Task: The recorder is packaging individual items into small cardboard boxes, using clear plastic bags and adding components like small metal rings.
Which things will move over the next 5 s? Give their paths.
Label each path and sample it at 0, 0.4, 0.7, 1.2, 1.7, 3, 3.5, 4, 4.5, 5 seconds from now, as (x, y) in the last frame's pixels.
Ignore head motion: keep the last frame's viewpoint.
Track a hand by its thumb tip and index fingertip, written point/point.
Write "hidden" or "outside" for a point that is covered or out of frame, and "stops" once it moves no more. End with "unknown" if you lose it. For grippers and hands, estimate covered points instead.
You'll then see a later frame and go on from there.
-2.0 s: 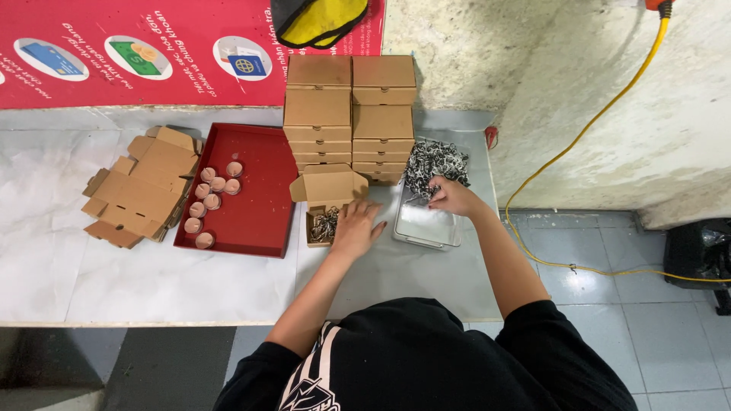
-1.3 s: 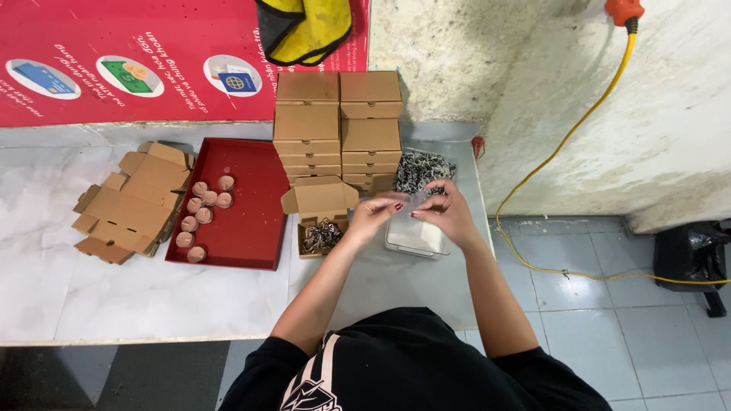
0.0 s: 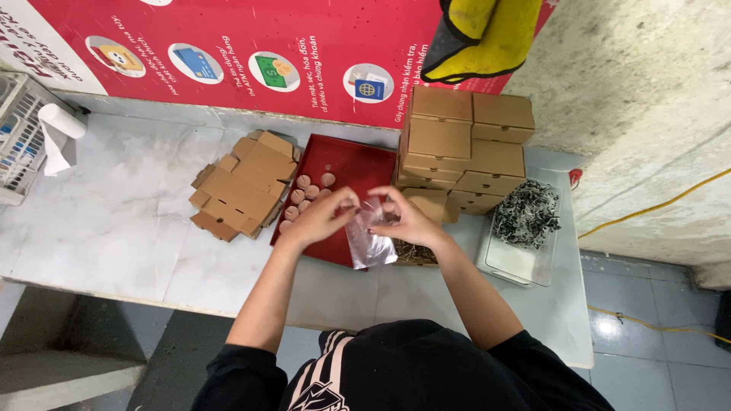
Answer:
clear plastic bag: (369, 236) (317, 185) (294, 185) (308, 201) (379, 220) (426, 229) (412, 244) (418, 255) (439, 227) (446, 220)
round pink tealight candle: (327, 195) (325, 193) (324, 192) (352, 182) (381, 204) (433, 234) (416, 248) (424, 259) (448, 230) (457, 222)
small cardboard box with paper filler: (420, 237) (420, 237) (420, 237) (420, 237) (420, 237) (420, 237) (414, 240) (419, 247) (442, 214) (447, 211)
left hand: (355, 216)/(355, 210) (300, 179)/(299, 175) (282, 186)/(279, 182) (299, 205)/(299, 201) (378, 230)/(379, 223) (402, 228)/(402, 225) (395, 247)/(384, 235) (396, 238)/(398, 236) (411, 216)/(419, 202) (444, 264)/(422, 184)
right hand: (373, 228)/(371, 208) (342, 220)/(340, 205) (321, 205)/(327, 184) (356, 193)/(358, 175) (394, 208)/(383, 193) (453, 235)/(450, 235) (431, 247)/(443, 238) (444, 246)/(444, 239) (472, 211)/(472, 198) (488, 192)/(474, 193)

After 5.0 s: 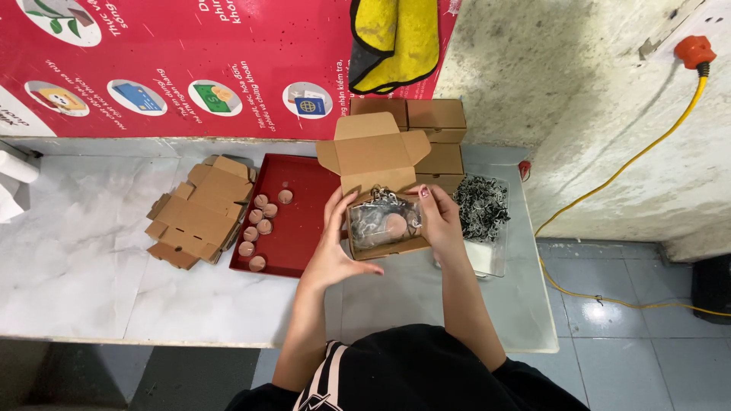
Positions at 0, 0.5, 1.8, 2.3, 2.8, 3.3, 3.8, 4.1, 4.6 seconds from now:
small cardboard box with paper filler: (385, 215) (383, 208) (379, 199) (448, 159) (437, 145) stops
clear plastic bin of shredded paper and bags: (480, 225) (480, 225) (480, 225) (480, 225) (480, 225) (464, 237) (447, 249) (440, 250) (440, 250)
left hand: (384, 266)/(354, 192) (376, 242)/(328, 188) (352, 213)/(340, 190) (357, 174)/(334, 153) (346, 169)/(333, 155) (340, 177)/(340, 167) (335, 182)/(342, 176) (338, 175)/(351, 171) (331, 155)/(345, 153)
right hand: (422, 193)/(411, 194) (432, 191)/(430, 172) (410, 209)/(413, 190) (448, 174)/(469, 156) (461, 176)/(475, 173) (423, 248)/(433, 248) (418, 222)/(413, 238) (485, 144)/(484, 134) (482, 149)/(468, 142)

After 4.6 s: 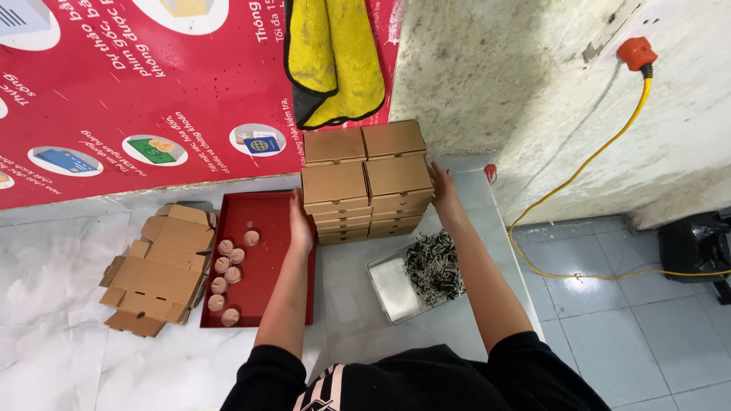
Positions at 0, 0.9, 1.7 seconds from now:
clear plastic bin of shredded paper and bags: (420, 275) (430, 270) (418, 259)
red tray: (259, 259) (259, 257) (206, 256)
pile of flat cardboard box blanks: (159, 269) (159, 269) (96, 282)
left hand: (295, 194)/(310, 187) (310, 280)/(301, 273) (261, 270)/(251, 267)
right hand: (448, 169)/(433, 161) (383, 272)/(391, 259) (360, 268)/(361, 260)

